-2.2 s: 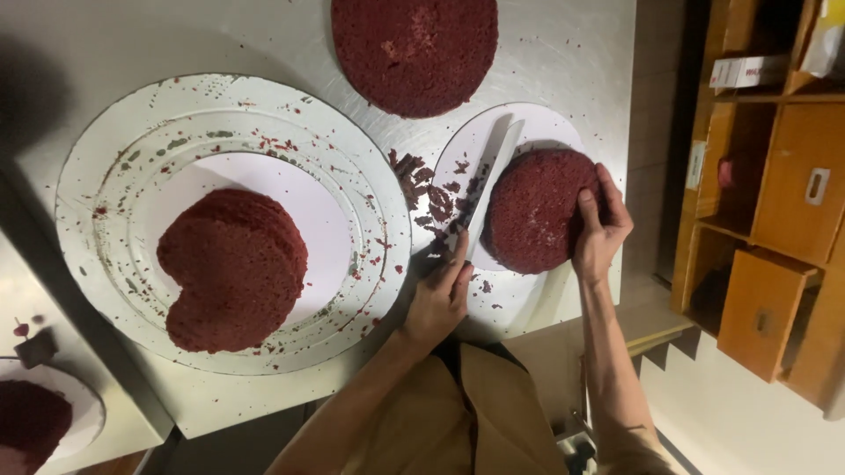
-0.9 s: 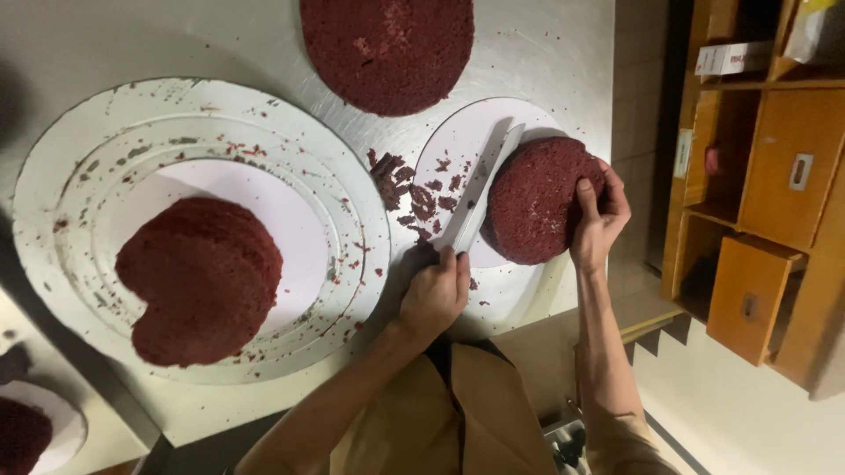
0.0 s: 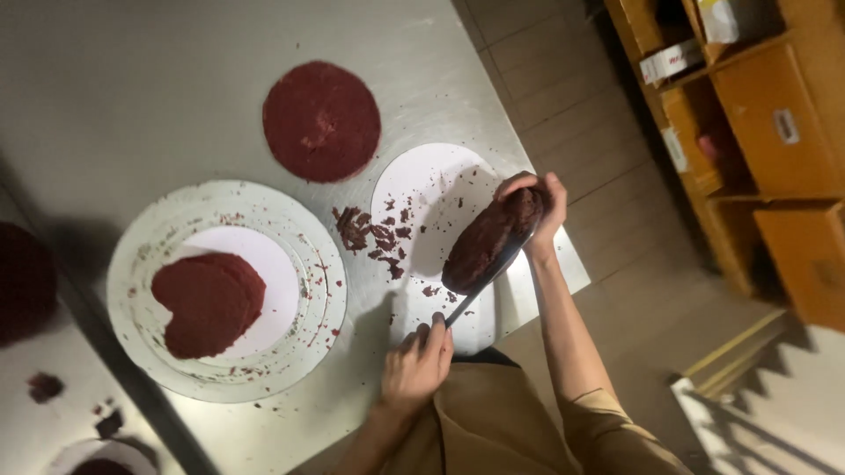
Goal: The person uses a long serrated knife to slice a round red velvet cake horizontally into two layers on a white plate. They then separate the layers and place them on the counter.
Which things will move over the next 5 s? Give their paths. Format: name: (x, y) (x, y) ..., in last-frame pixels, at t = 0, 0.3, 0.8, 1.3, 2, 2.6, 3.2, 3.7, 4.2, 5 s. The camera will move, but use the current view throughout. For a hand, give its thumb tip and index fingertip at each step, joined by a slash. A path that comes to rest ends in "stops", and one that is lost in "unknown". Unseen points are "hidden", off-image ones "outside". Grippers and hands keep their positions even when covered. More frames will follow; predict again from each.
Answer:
long serrated knife: (475, 292) (475, 284) (461, 280) (452, 285) (427, 312) (433, 314) (438, 258) (431, 251) (444, 253) (435, 257)
round red velvet cake: (492, 240) (498, 244) (498, 245) (498, 248) (472, 256) (465, 254) (495, 225) (488, 219) stops
left hand: (445, 332)/(444, 322) (443, 330)/(441, 329) (437, 330)/(428, 332) (426, 347)/(416, 346) (413, 374)/(405, 382) (419, 375)/(405, 375) (435, 299)/(426, 281) (433, 293)/(423, 300) (450, 288)/(449, 308) (434, 290)/(442, 314)
right hand: (554, 174)/(506, 197) (545, 181)/(512, 204) (529, 190)/(507, 207) (529, 187)/(504, 212) (498, 201)/(475, 219) (491, 200)/(470, 216) (486, 153)/(495, 180) (523, 196)/(525, 170) (523, 195)/(530, 171) (514, 207)/(516, 160)

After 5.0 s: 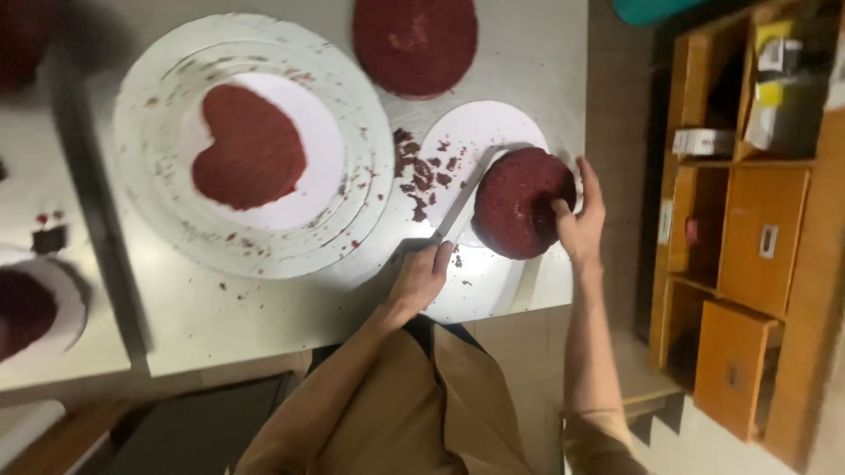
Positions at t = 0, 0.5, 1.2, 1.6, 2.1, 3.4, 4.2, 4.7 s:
long serrated knife: (463, 215) (432, 202) (518, 183) (544, 145) (545, 157) (473, 253) (475, 264) (484, 269)
round red velvet cake: (524, 202) (525, 233) (535, 249) (556, 222) (566, 211) (577, 197) (578, 200) (578, 205)
left hand: (450, 245)/(444, 272) (414, 252)/(409, 279) (490, 258)/(477, 251) (516, 233)/(507, 218) (517, 253)/(495, 225) (430, 298)/(422, 299) (426, 317)/(421, 308) (421, 323)/(420, 322)
right hand: (557, 201)/(582, 156) (530, 248)/(530, 193) (538, 258)/(567, 236) (561, 226)/(602, 185) (576, 215)/(621, 167) (605, 179)/(625, 146) (602, 185)/(625, 150) (601, 194)/(625, 158)

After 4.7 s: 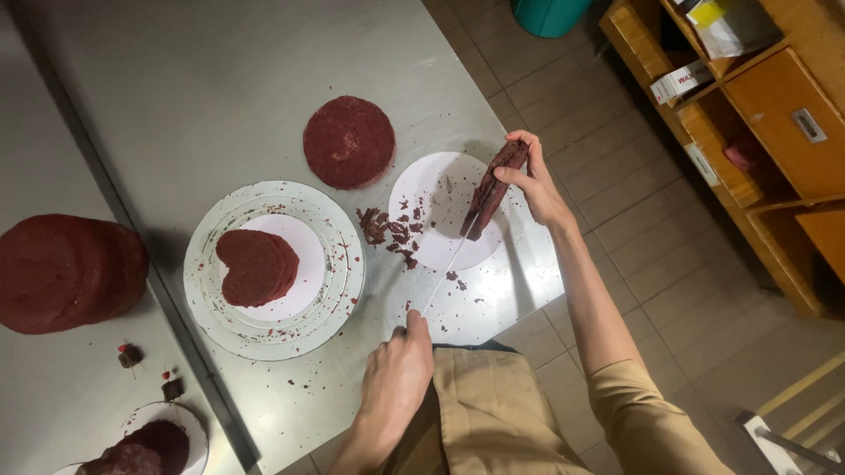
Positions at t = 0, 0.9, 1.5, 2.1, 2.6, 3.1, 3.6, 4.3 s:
long serrated knife: (446, 270) (444, 265) (437, 263) (438, 254) (436, 249) (387, 289) (448, 197) (430, 218)
round red velvet cake: (494, 190) (496, 186) (491, 192) (491, 189) (488, 189) (499, 197) (479, 217) (456, 242)
left hand: (414, 333)/(416, 333) (396, 332)/(407, 327) (396, 330)/(401, 324) (395, 317)/(396, 313) (391, 303)/(398, 306) (368, 351)/(360, 355) (466, 248)/(459, 252) (444, 284)/(427, 272)
right hand: (499, 173)/(508, 140) (542, 123)/(504, 137) (519, 143)/(506, 160) (519, 141)/(512, 159) (514, 141)/(516, 158) (523, 138)/(506, 162) (481, 196)/(507, 139) (471, 246)/(458, 207)

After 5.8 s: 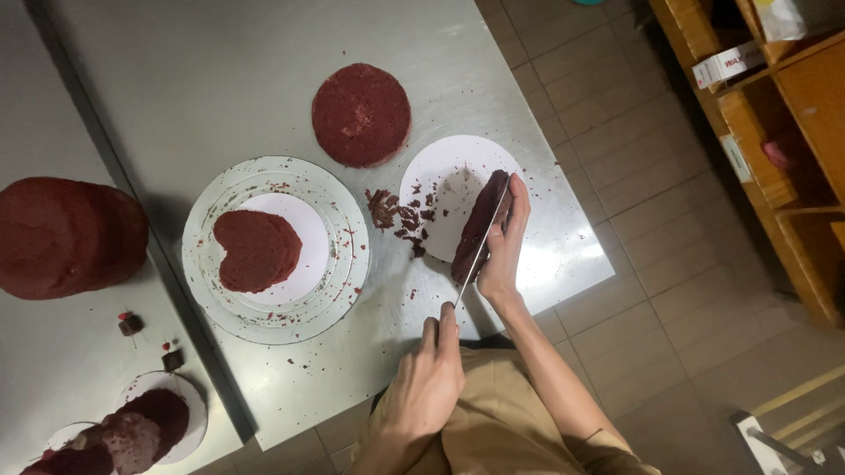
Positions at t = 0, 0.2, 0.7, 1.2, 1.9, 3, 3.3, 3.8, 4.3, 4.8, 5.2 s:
long serrated knife: (477, 257) (472, 257) (480, 244) (468, 247) (470, 262) (469, 268) (463, 280) (454, 289) (450, 292) (460, 290) (465, 290)
left hand: (449, 353)/(449, 306) (446, 361)/(442, 308) (447, 330)/(451, 282) (436, 330)/(443, 284) (451, 318)/(446, 332) (454, 319)/(444, 320) (451, 325)/(438, 335) (445, 338)/(424, 337) (442, 339)/(424, 348) (458, 326)/(432, 318) (468, 310)/(447, 316)
right hand: (499, 229)/(513, 181) (493, 232)/(506, 182) (501, 222)/(509, 178) (493, 214)/(500, 171) (518, 157)/(484, 182) (523, 168)/(482, 182) (511, 167)/(478, 179) (494, 173)/(476, 180) (482, 180)/(470, 185) (503, 168)/(479, 175) (522, 170)/(490, 167)

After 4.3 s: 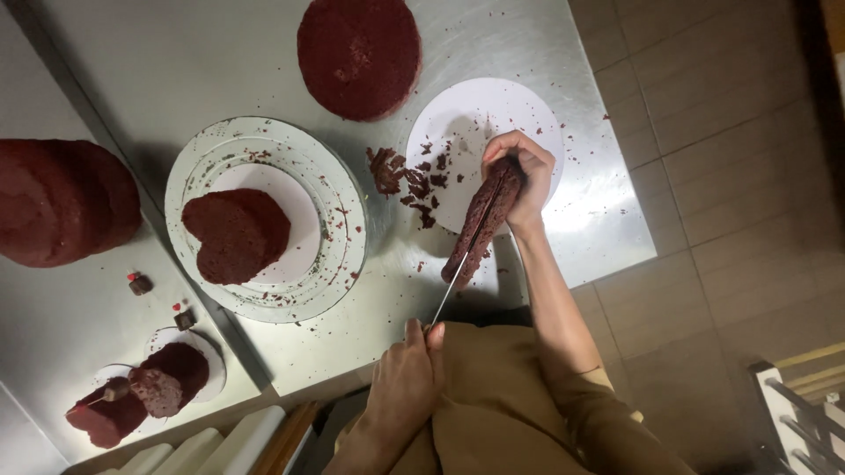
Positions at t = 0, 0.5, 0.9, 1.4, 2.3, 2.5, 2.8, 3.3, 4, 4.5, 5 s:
long serrated knife: (456, 277) (468, 274) (473, 271) (481, 237) (487, 223) (498, 212) (497, 201) (484, 204) (475, 199) (469, 212) (467, 211)
round red velvet cake: (483, 222) (496, 215) (503, 212) (502, 180) (526, 156) (532, 150) (544, 141) (538, 147) (541, 151) (530, 188) (519, 198)
left hand: (442, 332)/(424, 335) (461, 318)/(435, 301) (474, 298)/(453, 296) (485, 259)/(468, 258) (473, 248)/(466, 247) (494, 239)/(475, 242) (492, 224)/(477, 235) (471, 238)/(457, 245) (466, 218)/(453, 236) (462, 235)/(444, 231) (462, 232)/(449, 230)
right hand: (501, 152)/(484, 158) (529, 139)/(498, 144) (554, 139)/(514, 130) (548, 159)/(583, 96) (541, 113)/(561, 71) (548, 100)/(567, 67) (568, 78)/(586, 56) (562, 69)/(588, 64) (582, 77)/(602, 73) (572, 182)/(588, 160) (501, 147)/(499, 136)

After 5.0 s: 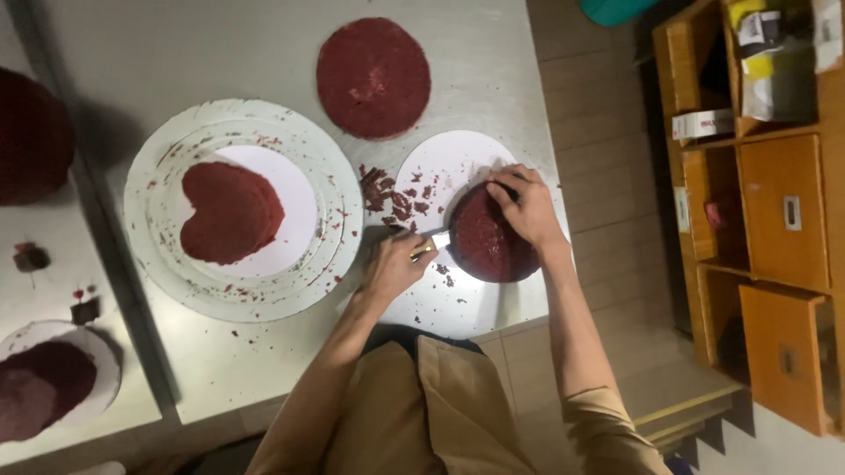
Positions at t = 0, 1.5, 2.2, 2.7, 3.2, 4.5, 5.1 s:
long serrated knife: (442, 239) (433, 232) (437, 272) (431, 269) (415, 248) (410, 233) (412, 228)
round red velvet cake: (496, 232) (486, 249) (500, 255) (499, 252) (466, 200) (444, 175) (444, 174)
left hand: (435, 258)/(422, 254) (421, 245)/(410, 241) (433, 295)/(417, 293) (431, 287)/(416, 290) (415, 264)/(409, 278) (416, 242)/(411, 262) (417, 234)/(411, 257)
right hand: (489, 187)/(488, 178) (476, 211)/(471, 201) (520, 244)/(566, 232) (530, 264)/(533, 266) (472, 193)/(530, 158) (435, 167)/(477, 119) (441, 164)/(476, 116)

